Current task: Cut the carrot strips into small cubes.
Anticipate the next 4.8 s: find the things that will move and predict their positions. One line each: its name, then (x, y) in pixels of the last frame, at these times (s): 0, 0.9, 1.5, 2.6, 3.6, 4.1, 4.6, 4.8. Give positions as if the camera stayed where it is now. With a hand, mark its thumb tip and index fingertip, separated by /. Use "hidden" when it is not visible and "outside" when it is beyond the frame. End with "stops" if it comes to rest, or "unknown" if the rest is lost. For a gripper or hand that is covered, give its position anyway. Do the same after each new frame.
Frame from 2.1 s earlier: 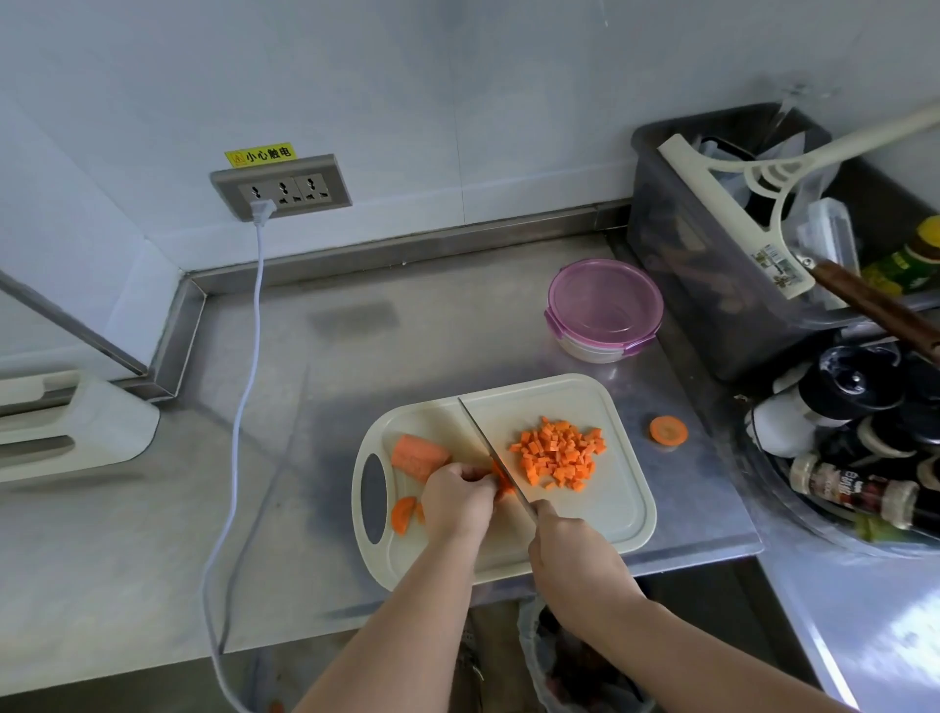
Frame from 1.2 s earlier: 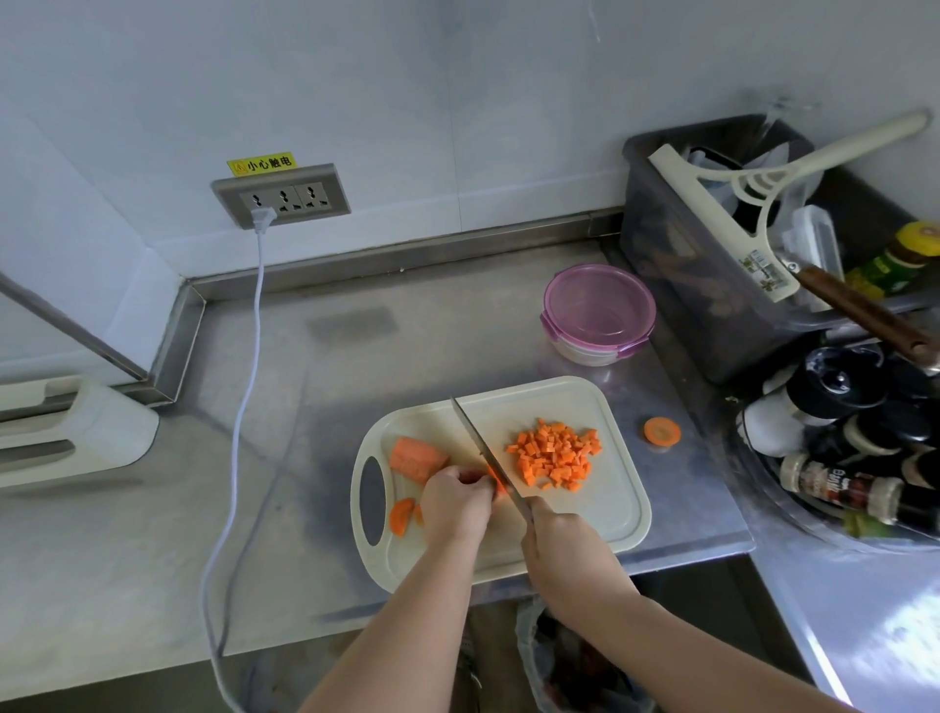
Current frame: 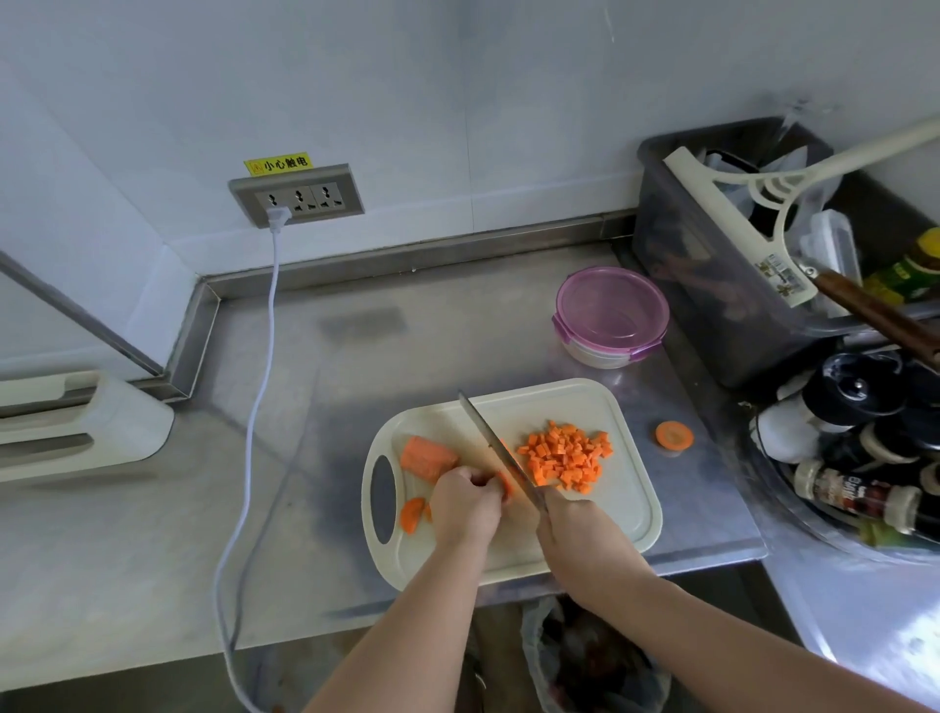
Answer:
kitchen knife with black handle: (526, 482) (576, 532) (583, 547) (612, 485) (589, 489) (592, 487) (581, 489) (582, 495)
bunch of carrot strips: (501, 485) (514, 522) (517, 517) (518, 527) (507, 515) stops
single carrot strip: hidden (505, 480) (505, 480) (505, 480) (505, 480) (506, 483) (510, 502) (509, 503)
left hand: (499, 481)/(507, 481) (526, 526)/(530, 494) (528, 523)/(525, 493) (525, 525)/(528, 502) (485, 470)/(508, 448) (507, 481)/(505, 472) (516, 509)/(511, 493) (512, 508)/(509, 491)
right hand: (547, 509)/(536, 495) (603, 532)/(543, 488) (684, 603)/(609, 542) (660, 504)/(619, 473) (605, 507)/(585, 504) (609, 505)/(585, 491) (600, 509)/(578, 505) (599, 514)/(575, 505)

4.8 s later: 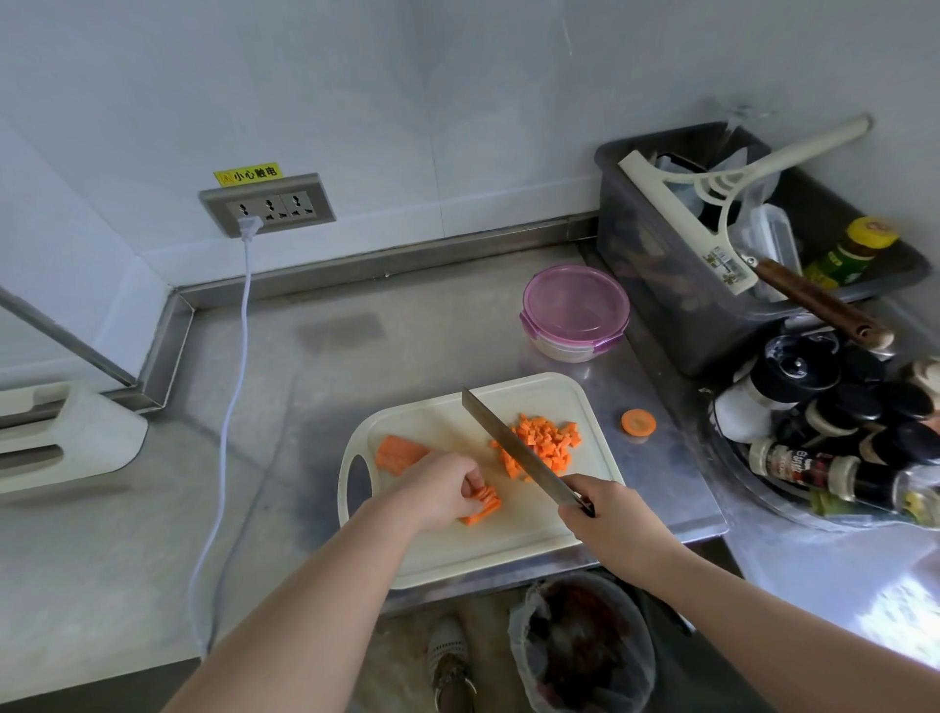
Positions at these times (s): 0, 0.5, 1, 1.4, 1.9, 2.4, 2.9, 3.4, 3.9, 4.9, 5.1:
kitchen knife with black handle: (549, 481) (541, 492) (526, 489) (524, 489) (523, 488) (522, 487) (530, 474) (512, 489) (507, 491) (519, 484) (504, 487)
bunch of carrot strips: (482, 506) (483, 502) (479, 475) (480, 473) (480, 476) (483, 475) (484, 475) (485, 473) (486, 475) (477, 479) (476, 481)
left hand: (484, 499)/(482, 483) (490, 508)/(488, 469) (485, 474)/(476, 444) (480, 467)/(476, 455) (481, 467)/(468, 444) (488, 470)/(480, 451) (486, 477)/(486, 464) (481, 481)/(482, 474) (472, 494)/(476, 489) (473, 472)/(471, 466) (463, 476)/(462, 466)
right hand: (566, 498)/(544, 491) (560, 512)/(542, 512) (540, 506)/(521, 495) (542, 506)/(523, 496) (537, 505)/(521, 494) (535, 507)/(522, 499) (542, 485)/(538, 491) (528, 513)/(518, 488) (538, 536)/(522, 498) (535, 500)/(525, 493) (524, 509)/(518, 504)

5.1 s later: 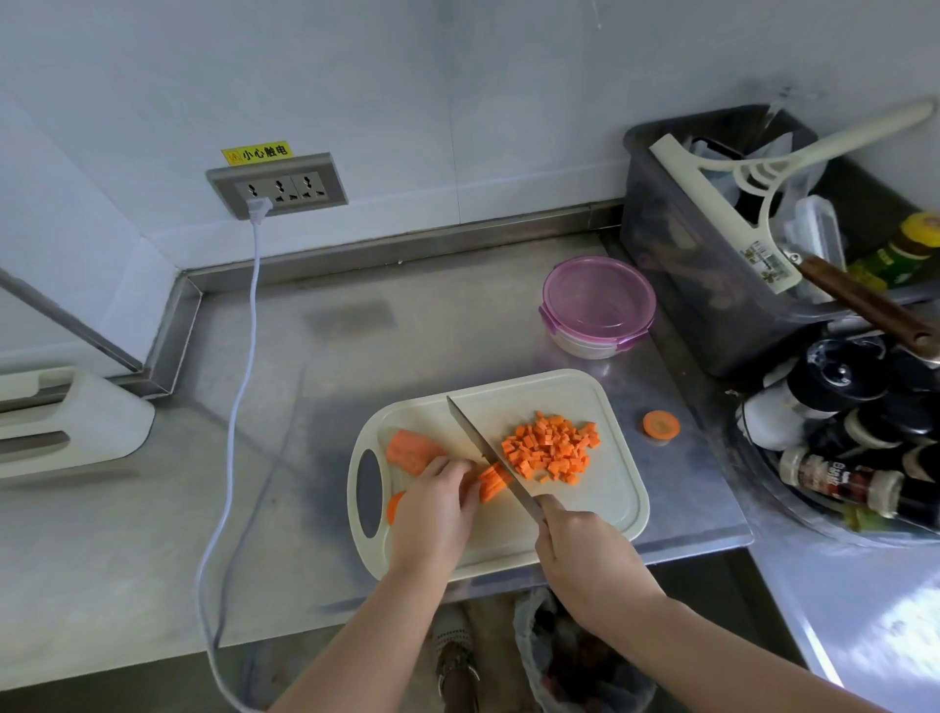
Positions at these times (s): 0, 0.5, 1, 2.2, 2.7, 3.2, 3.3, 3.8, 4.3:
kitchen knife with black handle: (520, 490) (517, 494) (521, 495) (508, 502) (508, 503) (544, 472) (558, 463) (577, 452) (584, 451)
bunch of carrot strips: (491, 481) (487, 479) (486, 480) (479, 490) (475, 485) (480, 478) (483, 472) (502, 438) hidden
left hand: (477, 475)/(476, 465) (489, 475)/(484, 465) (489, 475)/(484, 464) (475, 483)/(474, 483) (478, 484)/(472, 474) (485, 476)/(474, 454) (484, 470)/(476, 450) (510, 435)/(508, 411) (539, 462)/(536, 391)
right hand: (541, 514)/(534, 507) (538, 519)/(532, 512) (544, 529)/(535, 513) (534, 545)/(520, 512) (533, 540)/(524, 514) (560, 496)/(562, 513) (576, 487)/(581, 508) (591, 470)/(591, 497) (600, 469)/(593, 492)

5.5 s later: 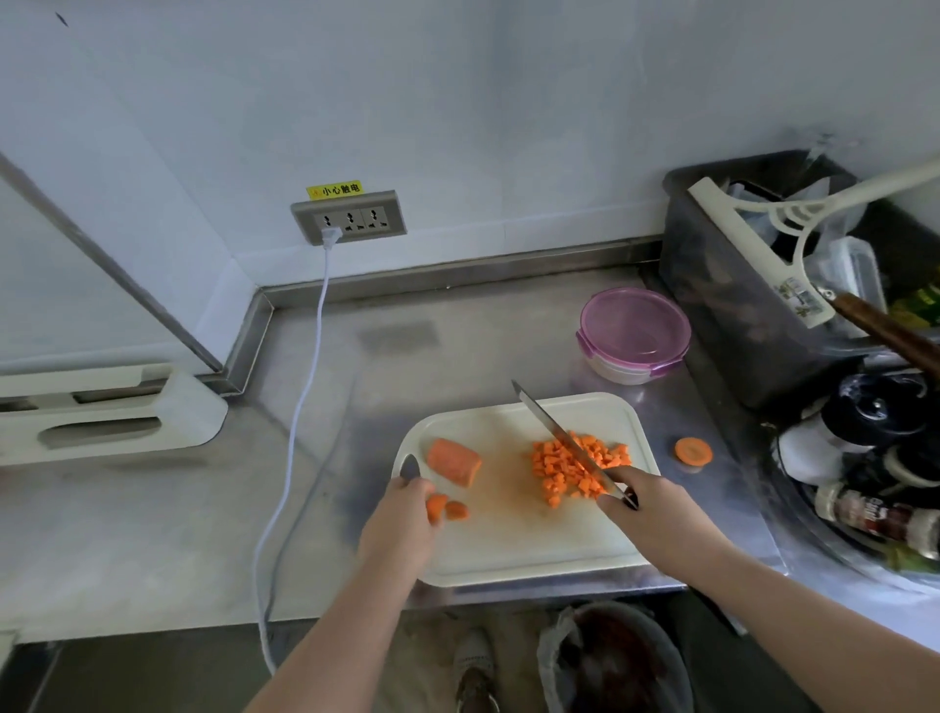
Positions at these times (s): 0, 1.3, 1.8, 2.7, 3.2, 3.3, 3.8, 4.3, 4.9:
kitchen knife with black handle: (595, 470) (586, 488) (581, 490) (573, 500) (555, 512) (555, 511) (553, 499) (550, 508) (546, 509)
half-moon carrot slice: (435, 507) (496, 513) (488, 526) (499, 526) (518, 492) stops
small carrot piece: (457, 510) hidden (456, 517) (494, 516) hidden hidden hidden hidden hidden
left hand: (437, 504)/(435, 494) (499, 500)/(495, 489) (453, 512)/(460, 497) (503, 511)/(496, 508) (514, 483)/(517, 488) (514, 477)/(520, 485) (520, 480)/(519, 482) (517, 483)/(514, 486) (509, 482)/(511, 487)
right hand: (601, 488)/(592, 469) (593, 508)/(585, 496) (587, 509)/(578, 499) (581, 520)/(572, 510) (561, 533)/(550, 520) (561, 533)/(552, 518) (567, 520)/(554, 502) (561, 526)/(551, 513) (572, 544)/(561, 527)

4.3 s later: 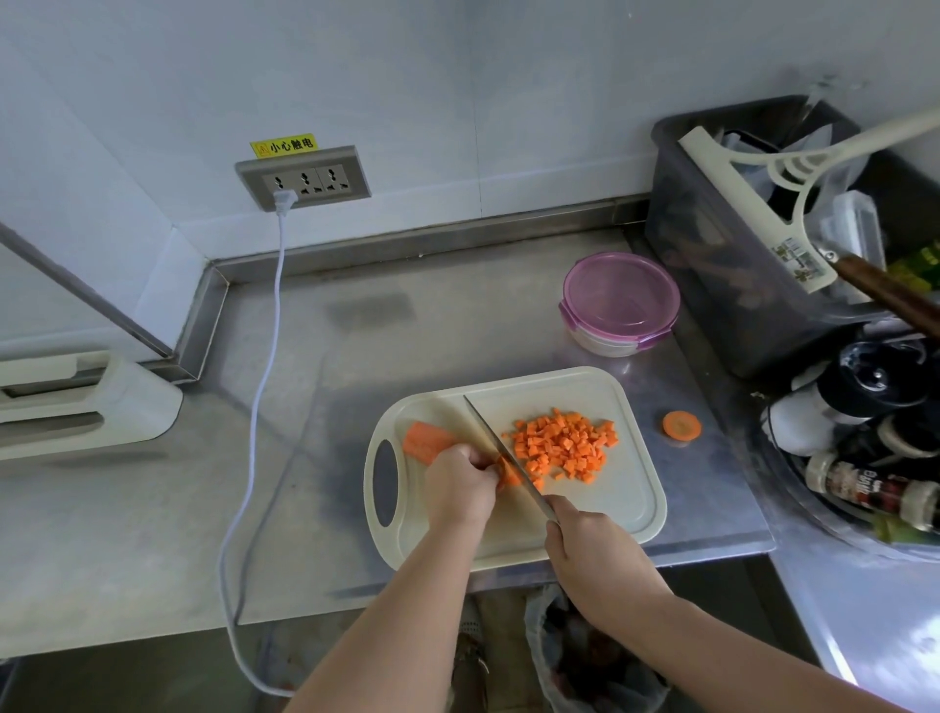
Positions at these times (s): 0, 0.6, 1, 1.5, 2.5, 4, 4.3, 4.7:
kitchen knife with black handle: (535, 492) (531, 493) (537, 484) (532, 491) (532, 494) (526, 507) (533, 513) (548, 534)
left hand: (500, 465)/(496, 469) (492, 465)/(494, 470) (498, 462)/(496, 463) (496, 465)/(496, 468) (495, 464)/(495, 465) (402, 436)/(413, 425) (463, 449)/(498, 475) (478, 479)/(503, 501)
right hand: (546, 512)/(536, 497) (558, 529)/(547, 510) (553, 506)/(550, 513) (554, 528)/(545, 513) (547, 518)/(538, 512) (551, 527)/(533, 503) (563, 530)/(550, 512) (577, 538)/(551, 510)

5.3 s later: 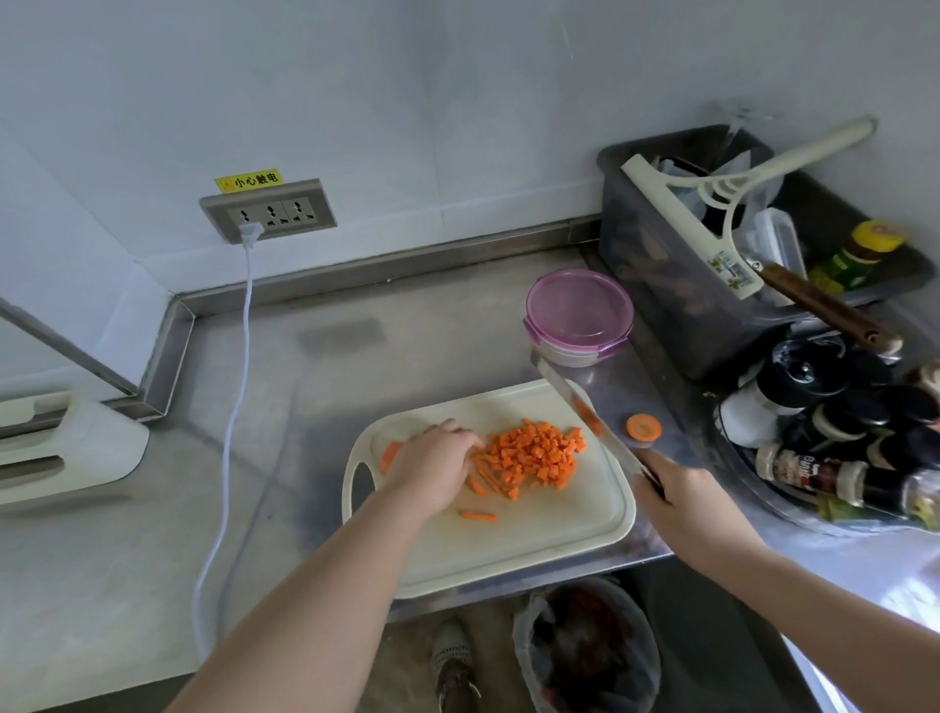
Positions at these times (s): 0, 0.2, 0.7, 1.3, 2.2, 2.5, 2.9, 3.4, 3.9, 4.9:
kitchen knife with black handle: (617, 448) (617, 450) (621, 452) (599, 455) (604, 455) (593, 459) (541, 492) (521, 502) (519, 513) (513, 518)
half-moon carrot slice: (483, 478) (483, 478) (486, 481) (480, 513) (477, 522) (477, 519) stops
left hand: (463, 452)/(485, 437) (477, 448)/(493, 433) (488, 446)/(488, 439) (478, 515)/(482, 503) (473, 467)/(485, 466) (468, 498)/(472, 499) (483, 521)/(476, 493) (490, 516)/(474, 485) (478, 516)/(463, 474) (449, 507)/(452, 478)
right hand: (635, 473)/(624, 487) (638, 480)/(635, 498) (637, 480)/(634, 497) (616, 479)/(597, 478) (624, 483)/(601, 472) (611, 485)/(591, 481) (562, 517)/(552, 530) (539, 526)/(539, 550) (530, 533)/(522, 543) (519, 539)/(511, 541)

